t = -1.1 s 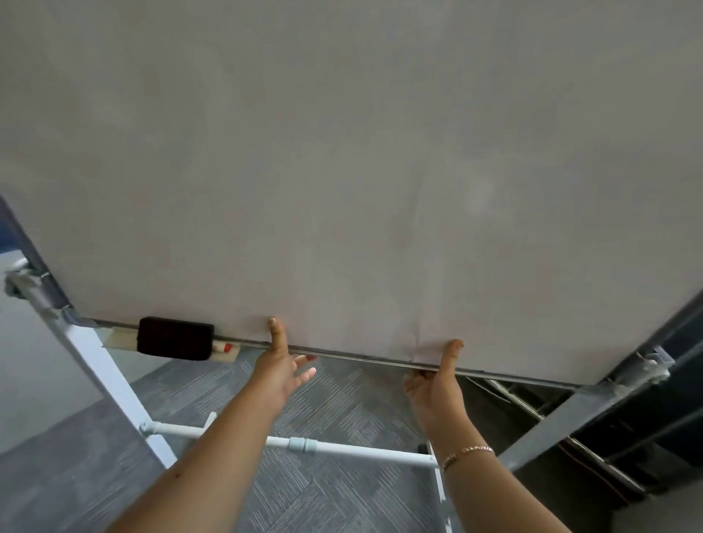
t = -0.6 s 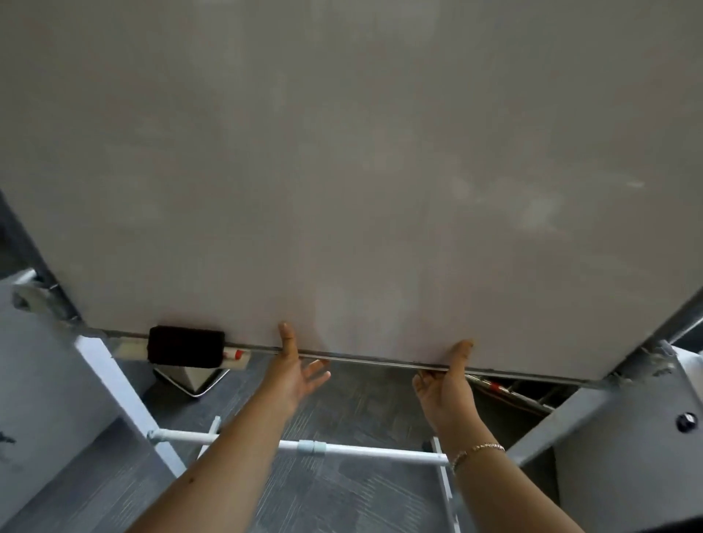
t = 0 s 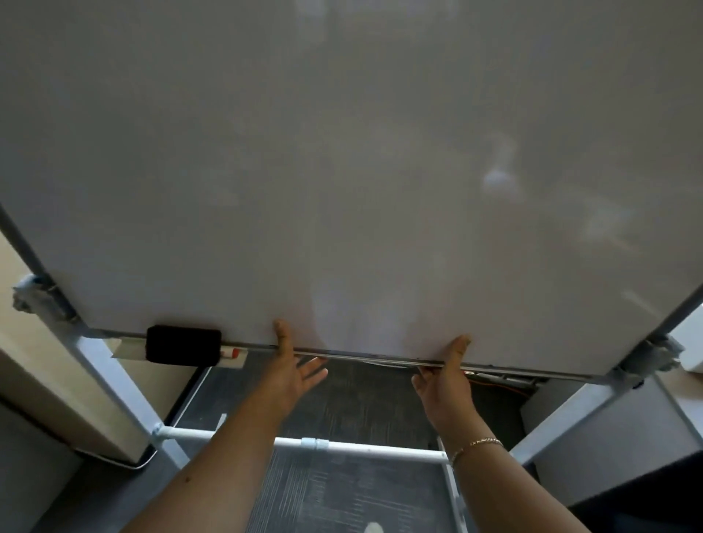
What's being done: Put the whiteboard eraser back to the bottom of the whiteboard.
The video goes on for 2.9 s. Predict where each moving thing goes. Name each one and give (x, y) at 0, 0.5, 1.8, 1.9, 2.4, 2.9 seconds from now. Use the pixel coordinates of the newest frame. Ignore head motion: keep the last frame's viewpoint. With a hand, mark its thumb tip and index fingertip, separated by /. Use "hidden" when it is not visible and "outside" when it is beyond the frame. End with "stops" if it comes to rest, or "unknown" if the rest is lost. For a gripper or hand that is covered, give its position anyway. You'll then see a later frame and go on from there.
whiteboard on a rolling stand: (351, 196) (415, 159) (436, 138) stops
left hand: (280, 319)/(302, 333) (350, 259)/(353, 281) (379, 212)/(384, 230) stops
right hand: (459, 337)/(432, 345) (486, 282)/(463, 300) (489, 224)/(469, 239) stops

